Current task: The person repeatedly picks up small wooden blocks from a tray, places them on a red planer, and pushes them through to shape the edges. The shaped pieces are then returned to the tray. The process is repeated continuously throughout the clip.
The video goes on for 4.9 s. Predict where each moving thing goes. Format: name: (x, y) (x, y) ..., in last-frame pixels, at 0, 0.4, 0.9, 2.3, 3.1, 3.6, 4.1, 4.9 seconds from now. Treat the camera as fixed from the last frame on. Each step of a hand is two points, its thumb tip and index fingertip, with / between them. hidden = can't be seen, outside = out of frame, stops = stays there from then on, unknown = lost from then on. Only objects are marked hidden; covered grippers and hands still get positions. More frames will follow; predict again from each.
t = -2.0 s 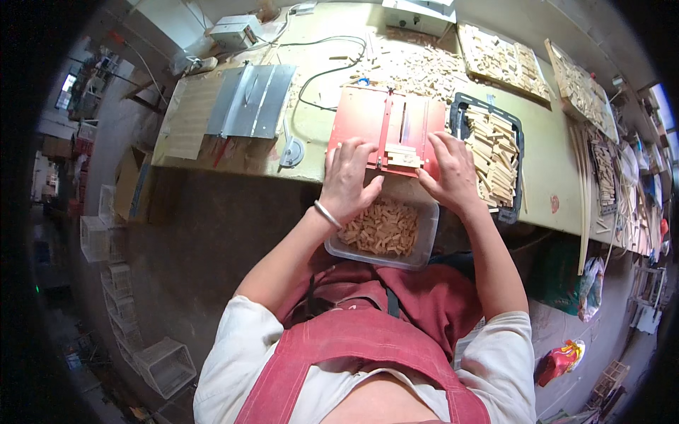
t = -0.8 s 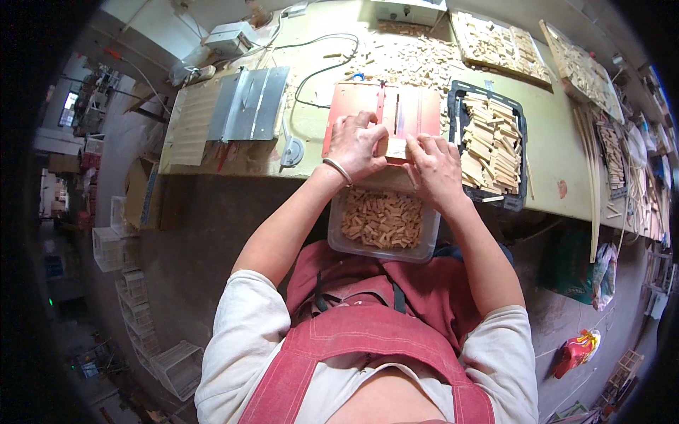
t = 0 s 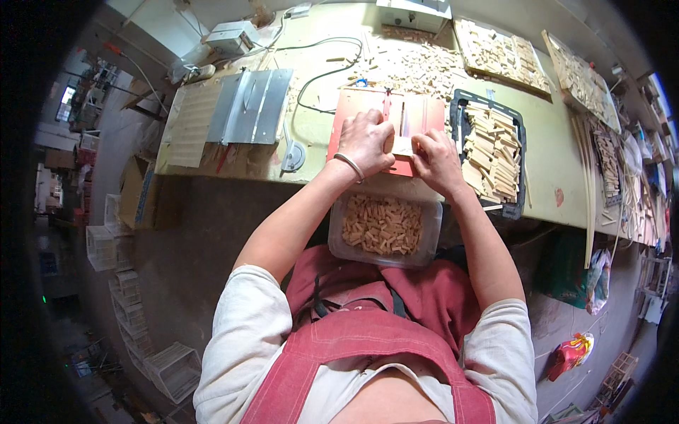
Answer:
bunch of short wooden blocks: (402, 146) (403, 134) (406, 121) (397, 126) (391, 168) hidden hidden hidden
thin wooden stick: (528, 192) (528, 192) (528, 192) (528, 192) (528, 178) (527, 185) (441, 159) (535, 155)
left hand: (387, 154)/(385, 140) (390, 145)/(388, 125) (393, 143)/(390, 123) (390, 147)/(387, 128) (382, 169)/(385, 157) (341, 251)/(337, 227) (343, 251)/(340, 232) (331, 261)/(329, 243)
right hand: (414, 155)/(417, 148) (416, 142)/(419, 138) (418, 137)/(421, 130) (483, 159)/(490, 149) (532, 183)/(534, 180) (532, 200)/(532, 199) (469, 156)/(465, 154) (538, 174)/(537, 175)

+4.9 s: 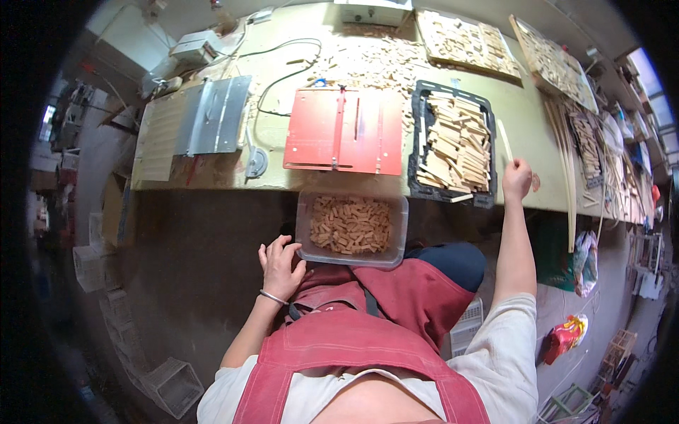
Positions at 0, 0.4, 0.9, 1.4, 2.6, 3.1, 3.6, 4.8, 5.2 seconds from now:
thin wooden stick: (505, 142) (510, 175) stops
bunch of short wooden blocks: hidden hidden hidden (447, 146) (360, 152) (361, 153) (360, 154) (359, 152) (360, 141)
right hand: (511, 161)/(510, 162) (477, 162)/(481, 151) (446, 158)/(453, 140) (447, 158)/(453, 142) (379, 168)/(391, 124) unknown

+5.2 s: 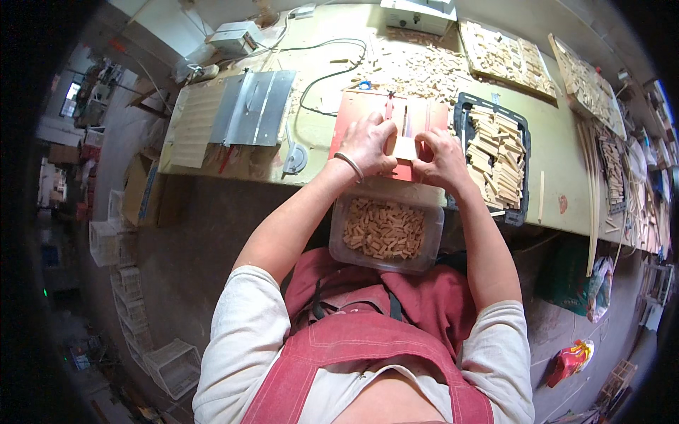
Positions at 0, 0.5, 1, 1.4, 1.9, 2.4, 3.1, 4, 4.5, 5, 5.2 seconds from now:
thin wooden stick: (541, 195) (541, 195) (541, 195) (541, 195) (542, 189) (542, 191) (524, 180) (490, 118) (533, 186) stops
bunch of short wooden blocks: (404, 148) (406, 133) (408, 152) (398, 158) (399, 147) (398, 130) (389, 188) hidden hidden hidden hidden
left hand: (391, 159)/(389, 138) (394, 145)/(392, 123) (390, 175)/(391, 148) (394, 174)/(389, 148) (391, 163)/(390, 137) (391, 150)/(390, 123) (379, 198)/(385, 173) (316, 252)/(310, 232) (327, 259)/(325, 241) stops
right hand: (414, 161)/(421, 148) (417, 146)/(422, 134) (423, 159)/(426, 143) (401, 173)/(405, 158) (530, 197)/(538, 192) (536, 203)/(546, 200) (529, 197)/(528, 190) (501, 133)/(500, 127) (533, 206)/(537, 199) (507, 198)/(507, 198) (507, 200)/(509, 198)

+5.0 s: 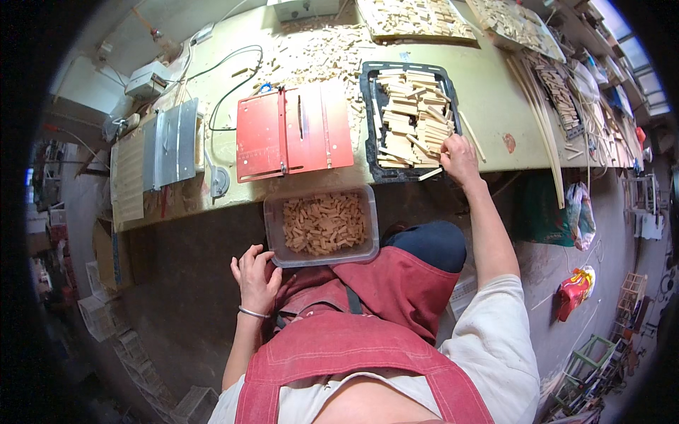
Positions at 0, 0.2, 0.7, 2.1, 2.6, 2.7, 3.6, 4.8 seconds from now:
bunch of short wooden blocks: hidden hidden (439, 152) (319, 149) (313, 148) (312, 147) (312, 146) (306, 146)
left hand: (277, 271)/(269, 255) (277, 271)/(270, 255) (279, 273)/(272, 257) (262, 214)/(252, 192) (298, 164)/(291, 137) (299, 162)/(293, 137) (296, 158)/(292, 145) (292, 153)/(289, 137)
right hand: (444, 154)/(445, 153) (445, 155)/(446, 152) (443, 161)/(444, 147) (333, 157)/(331, 143) (320, 189)/(338, 125) (313, 190)/(332, 125) (318, 177)/(330, 125) (319, 150)/(325, 141)

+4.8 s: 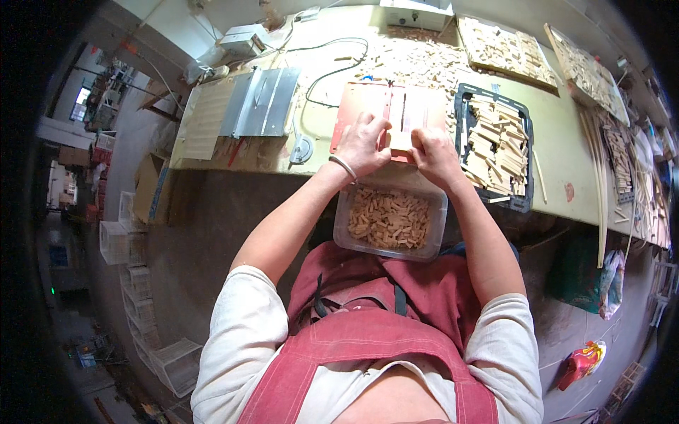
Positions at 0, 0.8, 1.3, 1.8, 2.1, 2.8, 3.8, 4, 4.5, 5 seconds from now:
bunch of short wooden blocks: (400, 141) (405, 125) (407, 110) (398, 145) (398, 143) (401, 130) (387, 176) hidden hidden hidden
left hand: (386, 142)/(387, 127) (390, 134)/(389, 117) (394, 128)/(391, 108) (389, 158)/(387, 137) (390, 153)/(389, 135) (392, 140)/(390, 121) (380, 183)/(386, 160) (377, 222)/(385, 193) (370, 246)/(371, 224) (369, 250)/(369, 229)
right hand: (410, 149)/(417, 141) (413, 135)/(419, 128) (414, 124)/(418, 114) (406, 152)/(409, 148) (404, 151)/(407, 143) (409, 139)/(411, 139) (516, 133)/(515, 136) (494, 166)/(495, 164) (514, 175)/(516, 162) (509, 179)/(513, 159)

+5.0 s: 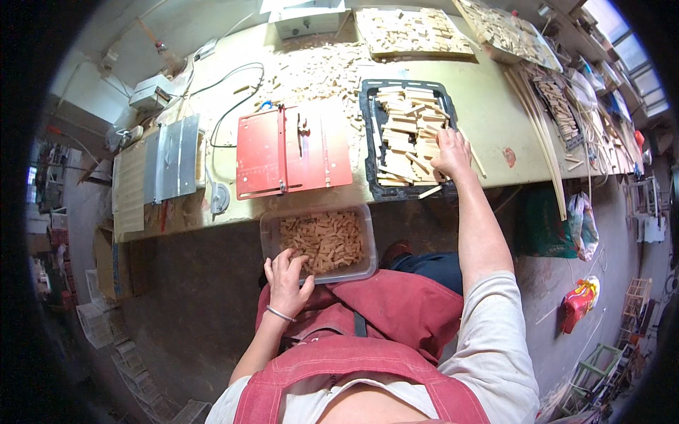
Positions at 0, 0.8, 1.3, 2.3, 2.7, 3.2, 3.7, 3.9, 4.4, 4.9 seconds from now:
bunch of short wooden blocks: (433, 152) (433, 152) (395, 137) (314, 168) (313, 169) (312, 168) (310, 161) (309, 154) (310, 139) (311, 141)
right hand: (439, 163)/(439, 141) (441, 163)/(440, 141) (406, 152)/(404, 132) (333, 171)/(335, 164) (331, 174)/(335, 174) (330, 175)/(326, 159) (325, 174)/(330, 155) (325, 162)/(328, 146) (322, 151)/(326, 132) (322, 155)/(330, 132)

